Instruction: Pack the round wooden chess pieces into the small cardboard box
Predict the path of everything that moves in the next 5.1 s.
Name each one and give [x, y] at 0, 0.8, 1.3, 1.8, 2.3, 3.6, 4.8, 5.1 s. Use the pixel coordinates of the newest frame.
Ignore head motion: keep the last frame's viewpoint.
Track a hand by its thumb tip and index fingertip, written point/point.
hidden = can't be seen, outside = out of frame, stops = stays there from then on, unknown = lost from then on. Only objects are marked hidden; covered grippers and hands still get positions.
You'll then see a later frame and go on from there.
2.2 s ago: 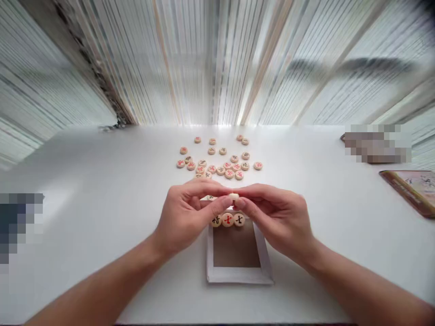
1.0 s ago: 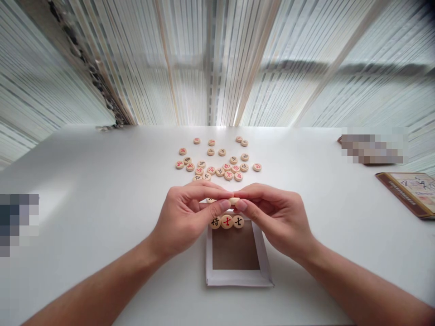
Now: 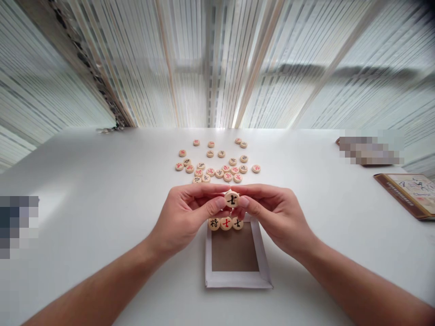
round wooden chess piece with black 士 character: [232, 198] [233, 201] [239, 207] [234, 201] [239, 205] [236, 204] [235, 198] [234, 197]
left hand: [232, 200]/[233, 189] [236, 213]/[233, 193] [233, 215]/[246, 205] [231, 208]/[238, 193] [232, 213]/[248, 200] [232, 210]/[241, 195] [231, 207]/[237, 196] [231, 205]/[235, 191]
right hand: [235, 200]/[231, 192] [229, 219]/[229, 195] [229, 219]/[237, 209] [236, 201]/[230, 193] [230, 217]/[238, 207] [232, 220]/[234, 203] [233, 210]/[235, 195] [234, 207]/[234, 190]

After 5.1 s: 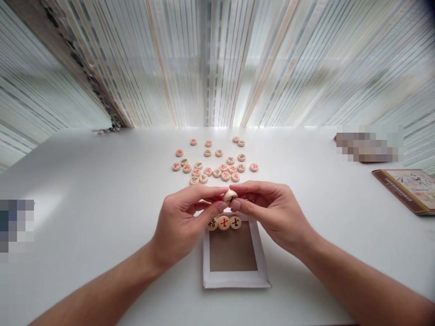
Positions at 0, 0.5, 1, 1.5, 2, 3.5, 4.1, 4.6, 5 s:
round wooden chess piece with black 士 character: [230, 197] [229, 195] [230, 199] [233, 207] [232, 204] [231, 206] [229, 202] [231, 205] [236, 200]
left hand: [228, 205]/[231, 191] [234, 207]/[229, 191] [230, 207]/[230, 197] [232, 217]/[239, 200] [233, 216]/[236, 197] [229, 209]/[236, 198] [226, 208]/[230, 199] [221, 206]/[228, 208] [215, 203]/[227, 201]
right hand: [230, 207]/[230, 189] [230, 206]/[227, 189] [229, 202]/[226, 209] [224, 224]/[228, 212] [230, 200]/[229, 216] [229, 215]/[222, 209] [229, 204]/[228, 211] [226, 221]/[224, 203] [234, 210]/[232, 200]

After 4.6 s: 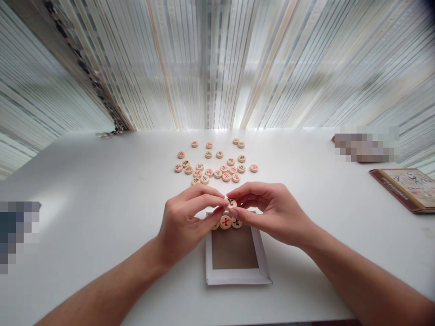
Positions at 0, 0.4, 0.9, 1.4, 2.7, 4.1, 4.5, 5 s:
round wooden chess piece with black 士 character: [232, 205] [237, 200] [244, 212] [239, 221] stops
left hand: [222, 205]/[229, 208] [217, 203]/[229, 200] [212, 200]/[224, 195] [214, 200]/[226, 196] [215, 199]/[226, 196] [194, 175]/[197, 171] [195, 177]/[199, 173] [197, 178]/[201, 174]
right hand: [228, 219]/[226, 203] [235, 209]/[233, 199] [245, 218]/[243, 213] [242, 224]/[239, 221] [241, 226]/[237, 218] [254, 184]/[254, 190] [254, 184]/[255, 193] [253, 186]/[256, 196]

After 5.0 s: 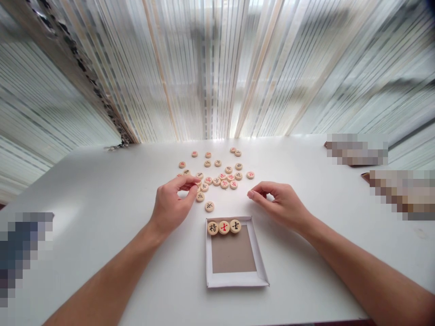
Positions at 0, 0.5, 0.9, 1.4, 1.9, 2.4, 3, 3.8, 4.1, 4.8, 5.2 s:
round wooden chess piece with red 相 character: [230, 177] [230, 177] [230, 177] [230, 177] [230, 177] [230, 177] [231, 177] [225, 204] [225, 208] stops
left hand: [198, 186]/[201, 182] [203, 191]/[206, 188] [204, 192]/[207, 190] [199, 188]/[203, 185] [199, 189]/[203, 186] [202, 191]/[207, 189] [203, 192]/[208, 189] [221, 201]/[224, 199] [230, 208]/[234, 204] [228, 209]/[230, 204] [231, 213]/[232, 207]
right hand: [250, 192]/[253, 201] [250, 193]/[253, 202] [249, 194]/[254, 204] [248, 195]/[253, 204] [248, 195]/[253, 205] [247, 185]/[249, 192] [230, 179]/[233, 178] [225, 209]/[226, 203] [223, 214]/[222, 207] [226, 213]/[226, 203] [226, 218]/[227, 207]

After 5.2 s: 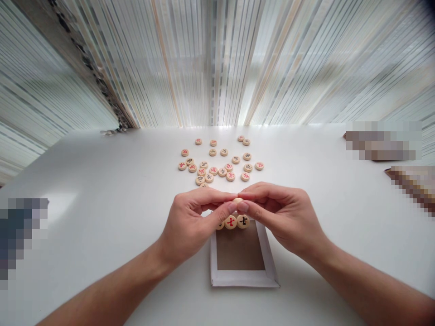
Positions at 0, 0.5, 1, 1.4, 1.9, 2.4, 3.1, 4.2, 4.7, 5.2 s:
round wooden chess piece with red 相 character: [238, 203] [236, 198] [236, 198] [241, 203] [243, 210] [242, 205] [248, 213] [244, 210] [242, 206] [242, 202]
left hand: [241, 208]/[242, 201] [239, 200]/[241, 191] [243, 204]/[242, 189] [244, 212]/[247, 194] [245, 220]/[255, 205] [242, 215]/[250, 197] [239, 221]/[259, 205] [244, 223]/[251, 203] [238, 212]/[243, 199] [237, 213]/[241, 197]
right hand: [237, 215]/[237, 201] [241, 199]/[232, 190] [238, 204]/[229, 188] [235, 219]/[233, 197] [241, 213]/[247, 217] [237, 222]/[239, 205] [239, 232]/[250, 214] [244, 227]/[240, 212] [244, 223]/[245, 206] [242, 220]/[238, 199]

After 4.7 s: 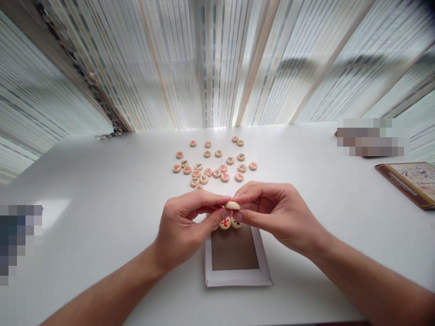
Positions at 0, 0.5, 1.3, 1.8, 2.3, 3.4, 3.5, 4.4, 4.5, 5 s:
left hand: [230, 212]/[234, 200] [229, 213]/[232, 198] [231, 209]/[233, 192] [231, 207]/[236, 191] [230, 211]/[232, 200] [232, 213]/[236, 197] [231, 211]/[237, 198] [234, 208]/[235, 193] [234, 209]/[236, 193] [234, 218]/[243, 201]
right hand: [233, 223]/[235, 207] [232, 221]/[229, 200] [237, 203]/[228, 188] [234, 215]/[232, 194] [232, 217]/[234, 201] [232, 217]/[232, 200] [233, 216]/[232, 201] [232, 211]/[225, 191] [231, 215]/[225, 193] [231, 220]/[233, 208]

